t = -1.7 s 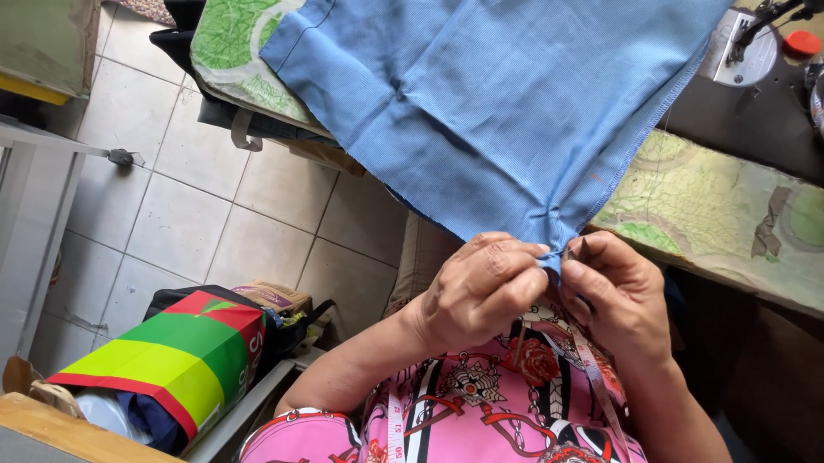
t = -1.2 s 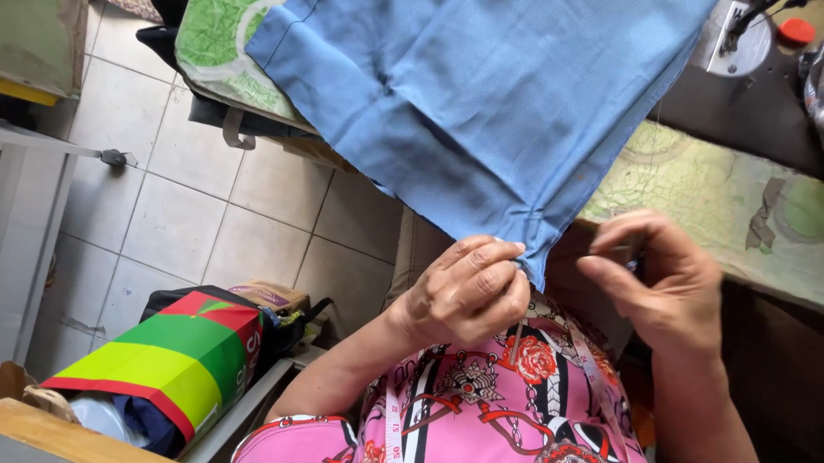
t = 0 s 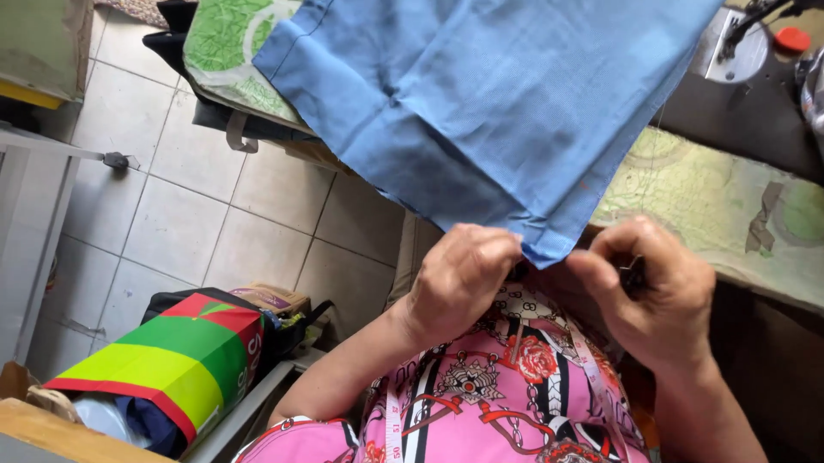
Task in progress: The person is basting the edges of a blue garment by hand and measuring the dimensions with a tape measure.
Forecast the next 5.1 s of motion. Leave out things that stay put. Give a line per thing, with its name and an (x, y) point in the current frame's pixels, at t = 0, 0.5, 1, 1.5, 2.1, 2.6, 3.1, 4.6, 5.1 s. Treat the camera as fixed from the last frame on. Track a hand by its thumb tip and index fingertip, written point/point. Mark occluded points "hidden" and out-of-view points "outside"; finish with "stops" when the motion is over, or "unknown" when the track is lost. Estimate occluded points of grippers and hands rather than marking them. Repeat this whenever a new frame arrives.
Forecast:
blue-handled thread snips: (633, 274) (581, 222) (605, 252) (571, 267) (571, 266) (610, 218) (611, 261) hidden hidden
left hand: (508, 260)/(515, 254) (500, 244)/(497, 209) (506, 238)/(511, 221) (494, 238)/(512, 225) (495, 224)/(520, 231) (518, 250)/(516, 245) (511, 246)/(513, 223) unknown
right hand: (569, 263)/(591, 257) (531, 225)/(537, 213) (547, 225)/(561, 218) (530, 238)/(537, 233) (529, 239)/(541, 238) (596, 199)/(609, 205) (554, 242)/(557, 244) (719, 235)/(734, 207) (763, 242)/(777, 208)

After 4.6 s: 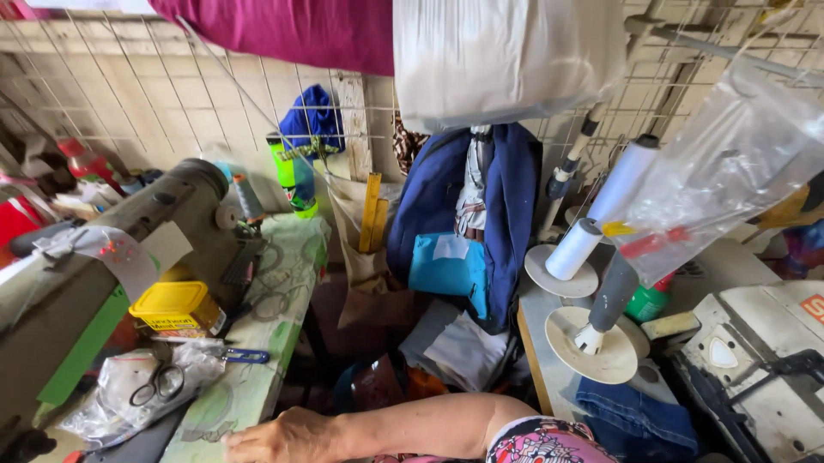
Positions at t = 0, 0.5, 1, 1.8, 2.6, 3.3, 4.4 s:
right hand: (250, 462)/(230, 458) (267, 419)/(245, 415) (264, 444)/(222, 447) outside outside outside outside

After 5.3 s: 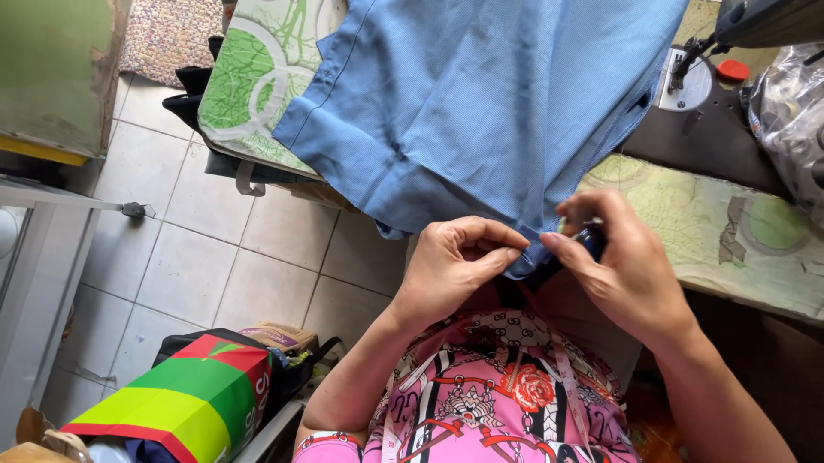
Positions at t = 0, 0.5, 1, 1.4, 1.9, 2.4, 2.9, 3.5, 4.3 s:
blue-handled thread snips: (587, 238) (545, 278) (550, 281) (562, 293) (552, 297) (565, 261) (566, 250) (575, 230) (538, 252)
left hand: (518, 252)/(526, 244) (519, 269)/(531, 244) (518, 274)/(534, 251) (524, 282)/(537, 253) (511, 276)/(526, 260) (498, 255)/(493, 230) (510, 257)/(487, 224) (513, 253)/(491, 234) (516, 248)/(521, 236)
right hand: (547, 238)/(565, 214) (535, 287)/(533, 310) (535, 277)/(539, 311) (539, 277)/(535, 311) (532, 317)/(540, 315) (529, 253)/(526, 249) (526, 248)/(538, 233) (526, 233)/(545, 224) (538, 254)/(542, 245)

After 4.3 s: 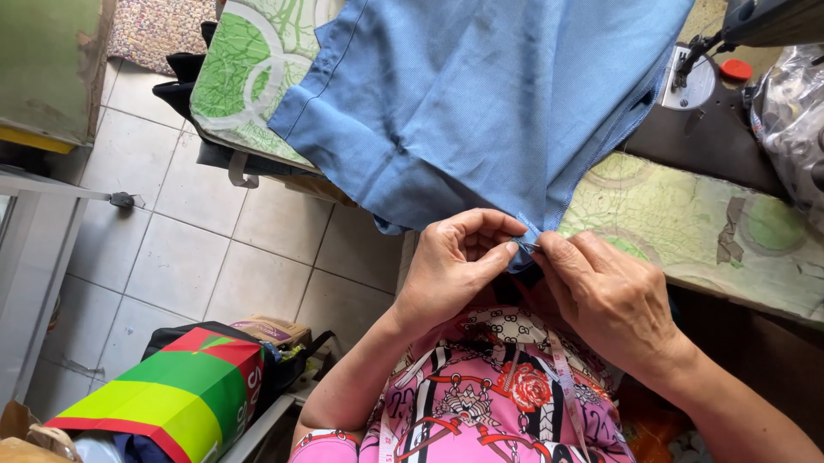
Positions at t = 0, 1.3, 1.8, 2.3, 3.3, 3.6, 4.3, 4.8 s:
blue-handled thread snips: (539, 250) (531, 245) (571, 253) (575, 290) (604, 292) (593, 296) (567, 233) (502, 252)
left hand: (518, 245)/(523, 233) (519, 252)/(527, 235) (521, 267)/(523, 239) (495, 292)/(500, 275) (515, 307)/(523, 296) (525, 290)/(541, 281) (458, 223)/(465, 204) (464, 234)/(472, 202)
right hand: (540, 252)/(544, 243) (538, 249)/(548, 247) (533, 266)/(547, 220) (521, 269)/(530, 275) (564, 276)/(575, 259) (544, 281)/(551, 259) (534, 223)/(536, 208) (485, 259)/(493, 250)

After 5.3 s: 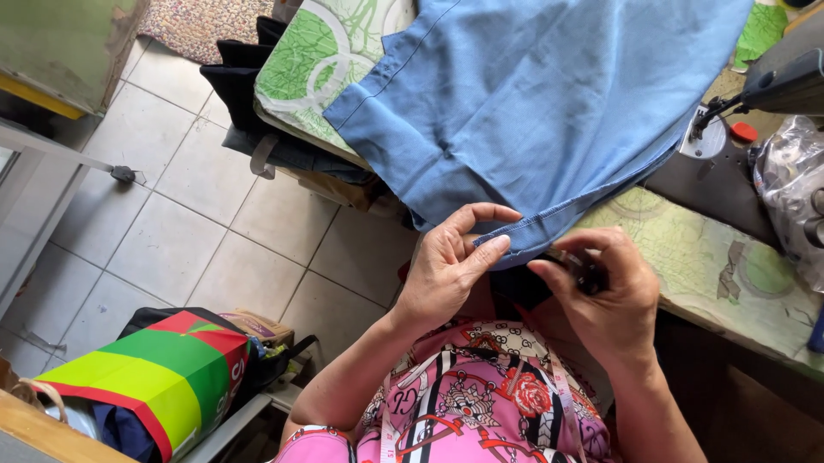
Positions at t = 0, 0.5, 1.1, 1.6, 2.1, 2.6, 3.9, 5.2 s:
blue-handled thread snips: (579, 268) (582, 262) (661, 221) (621, 236) (540, 275) (529, 277) hidden (551, 254)
left hand: (502, 247)/(512, 220) (506, 241)/(515, 214) (460, 225)/(473, 224) (502, 234)/(515, 221) (513, 286)/(519, 283) (505, 296)/(513, 289) (502, 295)/(486, 305) (516, 241)/(516, 231)
right hand: (533, 259)/(558, 240) (540, 242)/(559, 246) (613, 201)/(637, 200) (596, 214)/(591, 220) (529, 288)/(534, 265) (522, 290)/(526, 268) (611, 241)/(579, 213) (537, 262)/(550, 244)

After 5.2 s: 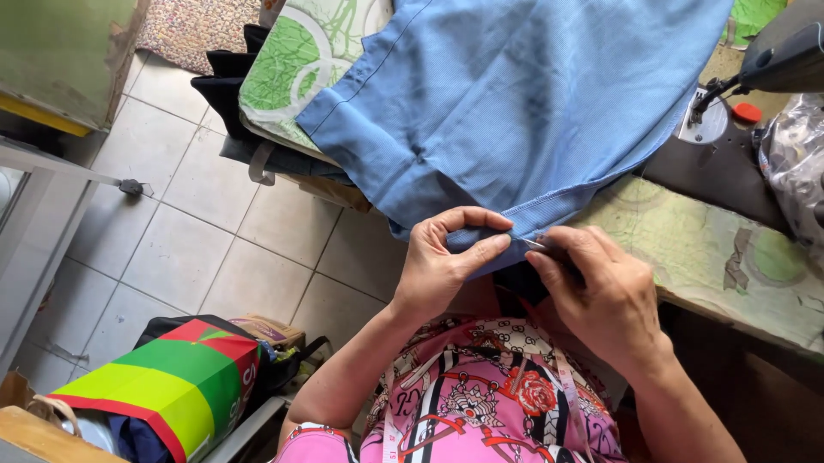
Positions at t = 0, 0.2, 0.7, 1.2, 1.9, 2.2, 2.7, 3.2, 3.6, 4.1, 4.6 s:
blue-handled thread snips: (546, 248) (543, 246) (593, 242) (548, 261) (611, 241) (558, 267) (597, 208) (621, 243) (558, 256) stops
left hand: (508, 237)/(509, 227) (508, 238)/(512, 230) (508, 245)/(509, 228) (519, 249)/(525, 233) (509, 233)/(521, 232) (521, 254)/(522, 247) (525, 240)/(496, 238) (527, 258)/(526, 267) (529, 274)/(527, 275) (525, 279)/(523, 276) (523, 289)/(524, 277)
right hand: (532, 257)/(544, 238) (532, 256)/(540, 235) (562, 243)/(574, 229) (529, 255)/(526, 236) (562, 226)/(577, 231) (546, 248)/(542, 249) (576, 190)/(573, 186) (574, 252)/(592, 209) (549, 269)/(557, 252) (545, 268)/(551, 251) (544, 265)/(546, 248)

